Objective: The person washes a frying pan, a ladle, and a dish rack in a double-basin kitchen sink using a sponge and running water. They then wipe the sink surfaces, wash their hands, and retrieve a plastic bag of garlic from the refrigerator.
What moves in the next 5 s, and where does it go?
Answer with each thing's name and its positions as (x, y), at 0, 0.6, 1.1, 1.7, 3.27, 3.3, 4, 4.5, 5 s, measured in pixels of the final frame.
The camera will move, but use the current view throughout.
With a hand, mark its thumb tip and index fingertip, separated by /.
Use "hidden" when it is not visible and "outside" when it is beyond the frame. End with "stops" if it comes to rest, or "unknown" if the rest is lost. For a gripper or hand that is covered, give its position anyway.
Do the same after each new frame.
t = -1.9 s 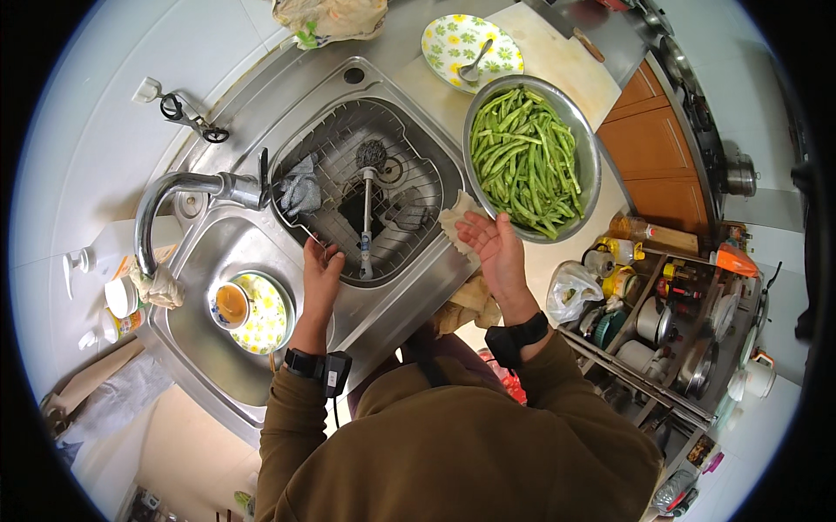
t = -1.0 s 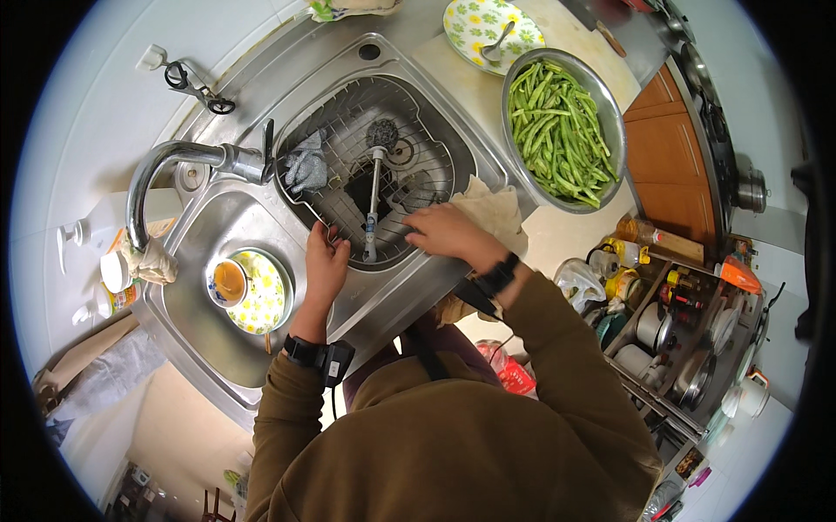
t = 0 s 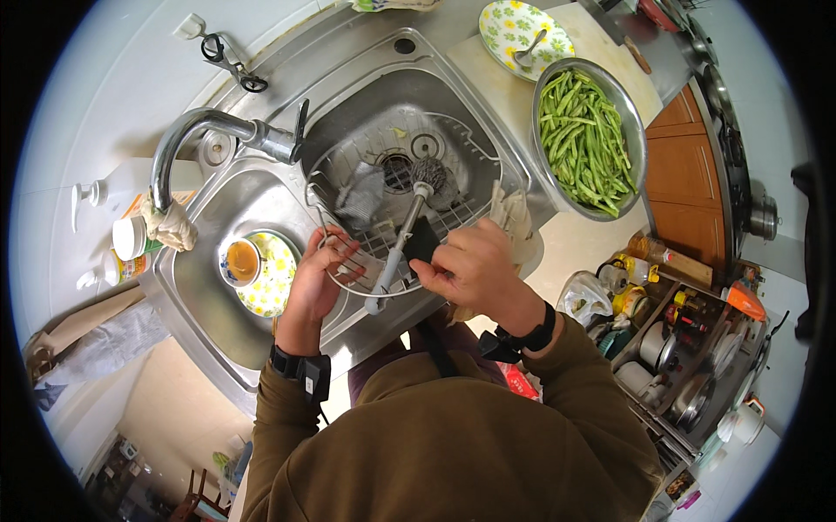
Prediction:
wire dish rack: (402, 209) (383, 295) (314, 338) (298, 349) stops
long-handled scrub brush: (408, 228) (355, 300) (289, 357) (279, 363) stops
blue-gray cloth: (359, 193) (322, 242) (255, 312) (245, 341) stops
dark green sponge: (421, 240) (380, 329) (323, 373) (314, 372) (313, 366) stops
gray mesh dishcloth: (444, 196) (444, 196) (444, 196) hidden (392, 223) (402, 220) (412, 141) (379, 119) (418, 176)
beige rag: (512, 222) (512, 222) (524, 198) (539, 201) stops
left hand: (340, 256)/(339, 231) (309, 352)/(305, 327) (270, 413)/(257, 394) (282, 423)/(269, 412) stops
right hand: (421, 266)/(452, 273) (490, 278)/(500, 265) (522, 219)/(528, 205) (436, 205)/(442, 190) (418, 216)/(421, 214) (432, 212)/(437, 211) (435, 135)/(436, 128) (407, 116)/(401, 106) (447, 180)/(450, 181)

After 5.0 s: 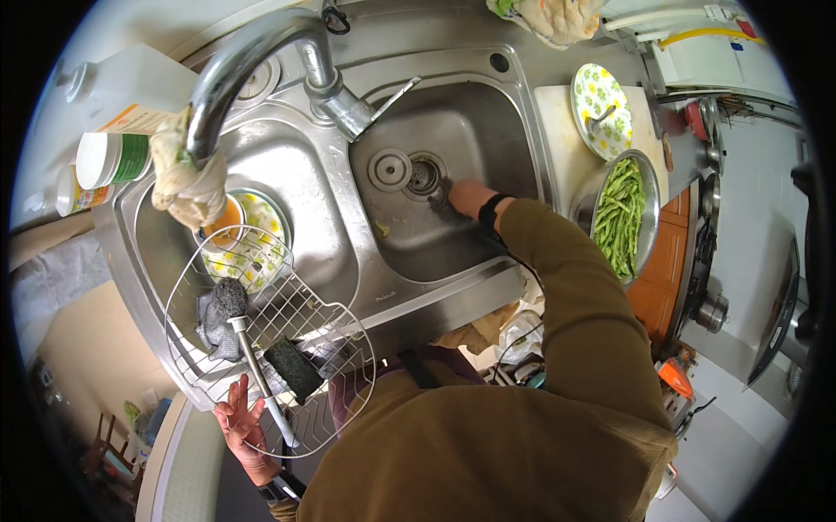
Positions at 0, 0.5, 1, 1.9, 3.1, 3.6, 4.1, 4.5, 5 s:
gray mesh dishcloth: (445, 191) (411, 146) (421, 181) (462, 222) (462, 222) (462, 222) (462, 222) (460, 219) (459, 215)
metal drain strainer cup: (423, 175) hidden hidden (422, 176) (358, 237) (438, 169) (427, 173) (425, 176) (447, 140)
right hand: (460, 199)/(462, 200) (430, 169)/(416, 161) (435, 202)/(437, 201) (435, 190)/(440, 185) (381, 218)/(374, 232) (446, 169)/(450, 174) (460, 191)/(462, 180) (425, 197)/(425, 186) (469, 215)/(464, 202)

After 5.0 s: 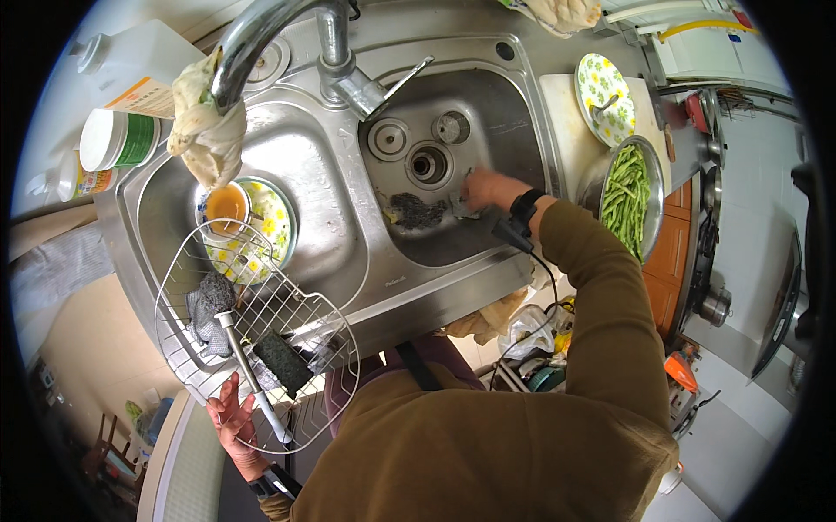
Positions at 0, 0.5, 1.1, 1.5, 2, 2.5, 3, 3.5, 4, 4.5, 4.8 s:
gray mesh dishcloth: (462, 204) (424, 157) (422, 159) (435, 155) (456, 125) (455, 121) (454, 111) (449, 118) (450, 123) (441, 145) (429, 164)
metal drain strainer cup: (451, 128) (451, 128) (451, 128) (451, 128) (451, 128) (451, 128) (472, 105) (466, 111) (462, 115) (452, 132) (431, 162)
right hand: (471, 205)/(466, 192) (455, 183)/(439, 166) (413, 171)/(411, 177) (446, 148)/(444, 156) (467, 132)/(469, 126) (469, 130)/(467, 113) (464, 118)/(478, 108) (451, 129)/(456, 113) (447, 140)/(448, 131) (445, 155)/(444, 145) (438, 180)/(433, 169)

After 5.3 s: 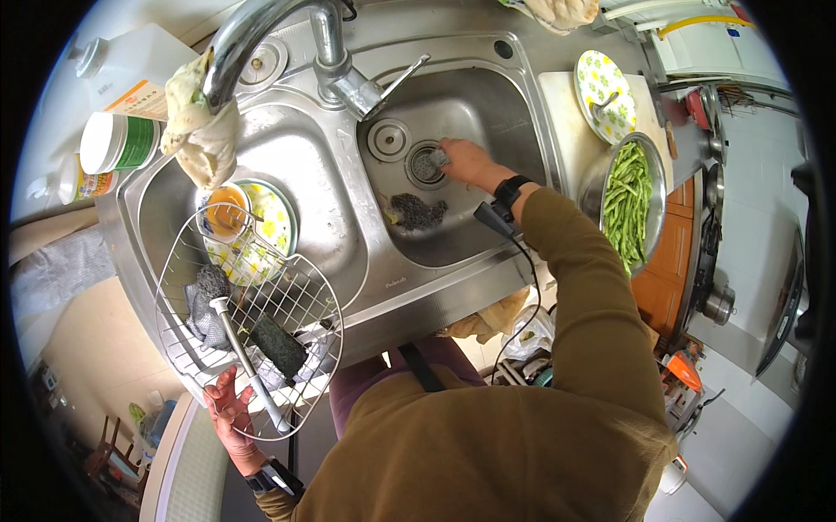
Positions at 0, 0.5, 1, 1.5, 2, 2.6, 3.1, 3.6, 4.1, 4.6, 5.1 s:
gray mesh dishcloth: (438, 159) (419, 211) (422, 140) (475, 131) (465, 182) (395, 181) (375, 184) (398, 225) (319, 204) (328, 249) (360, 214)
steel wool scrubber: (417, 211) (406, 212) (454, 124) stops
right hand: (445, 169)/(448, 151) (437, 217)/(438, 210) (431, 150)/(420, 135) (472, 145)/(479, 128) (473, 189)/(479, 192) (400, 184)/(410, 181) (386, 186)/(377, 178) (395, 216)/(394, 227) (332, 210)/(337, 202) (357, 241)/(354, 243) (385, 190)/(377, 171)

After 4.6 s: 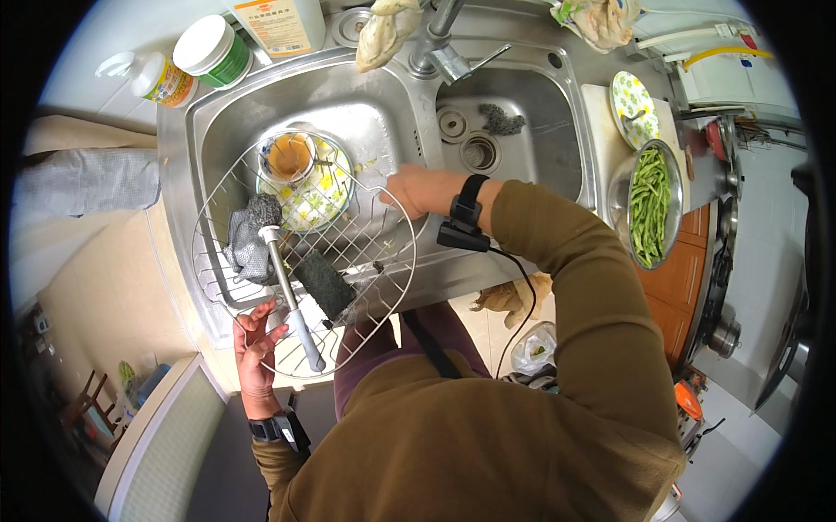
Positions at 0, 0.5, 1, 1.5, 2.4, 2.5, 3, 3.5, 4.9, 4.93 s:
wire dish rack: (303, 256) (299, 254) (293, 256) (293, 258) (287, 252) (287, 252) (287, 248) (287, 249) (317, 254) (328, 253)
long-handled scrub brush: (282, 275) (278, 274) (275, 274) (274, 275) (270, 268) (271, 267) (273, 265) (271, 265) (298, 277) (305, 276)
blue-gray cloth: (248, 248) (249, 240) (251, 237) (253, 237) (251, 232) (252, 234) (253, 232) (253, 232) (274, 247) (280, 245)
dark green sponge: (324, 284) (319, 285) (316, 287) (315, 294) (315, 284) (315, 283) (315, 280) (313, 280) (339, 287) (347, 289)
gray mesh dishcloth: (381, 209) (427, 172) (478, 140) (447, 129) (471, 107) (474, 112) (476, 115) (449, 175) (427, 262) (437, 266)
left hand: (265, 343)/(253, 327) (261, 345)/(250, 326) (257, 345)/(244, 328) (256, 350)/(242, 330) (258, 341)/(243, 321) (257, 339)/(243, 321) (252, 334)/(242, 319) (253, 336)/(242, 319) (255, 336)/(253, 309) (258, 338)/(257, 309)
right hand: (410, 206)/(407, 208) (453, 153)/(447, 138) (483, 115)/(488, 109) (449, 126)/(454, 114) (471, 107)/(475, 101) (485, 116)/(483, 106) (479, 127)/(478, 113) (465, 186)/(456, 174) (413, 227)/(405, 214) (427, 227)/(417, 212)

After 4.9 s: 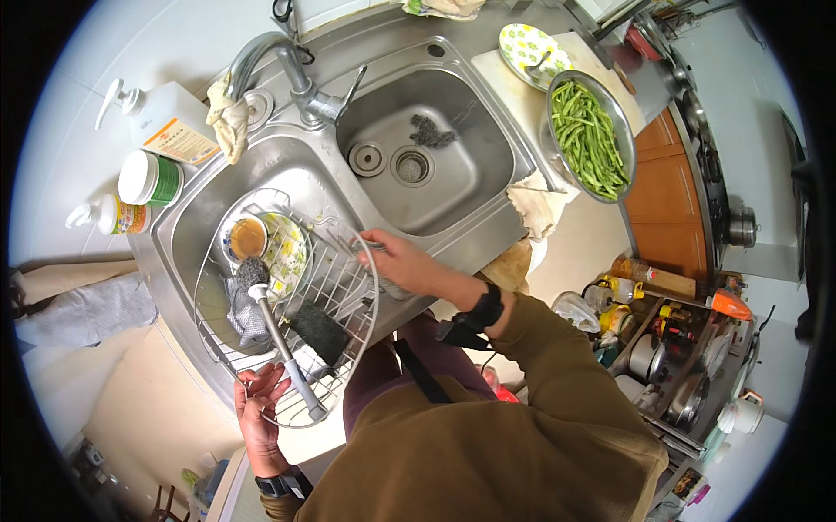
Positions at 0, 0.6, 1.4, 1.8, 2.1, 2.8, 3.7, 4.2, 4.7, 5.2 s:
wire dish rack: (286, 308) (453, 186) (435, 143) (434, 140) (433, 140) (434, 143) (435, 139) (426, 150) stops
long-handled scrub brush: (277, 333) (415, 203) (400, 159) (399, 152) (398, 153) (402, 154) (407, 165) stops
blue-gray cloth: (247, 313) (390, 163) (394, 118) stops
dark green sponge: (320, 333) (449, 231) (423, 179) stops
gray mesh dishcloth: (389, 286) (539, 215) (508, 178) (504, 181) (502, 179) hidden (493, 176) (330, 254) (324, 274) (316, 278)
left hand: (266, 396)/(257, 373) (364, 244)/(371, 217) (350, 170)/(352, 163) (347, 160)/(348, 153) (346, 158)/(349, 153) (351, 152)/(352, 154) (373, 180)/(362, 159) (315, 241)/(321, 235) (310, 266)/(317, 259) (301, 267)/(309, 261)
right hand: (363, 255)/(356, 246) (543, 196)/(535, 182) (505, 181)/(510, 172) (503, 180)/(511, 180) (504, 172)/(512, 177) (497, 176)/(506, 182) (482, 173)/(488, 166) (407, 139)/(415, 135) (401, 145)/(404, 139) (417, 148)/(412, 145)

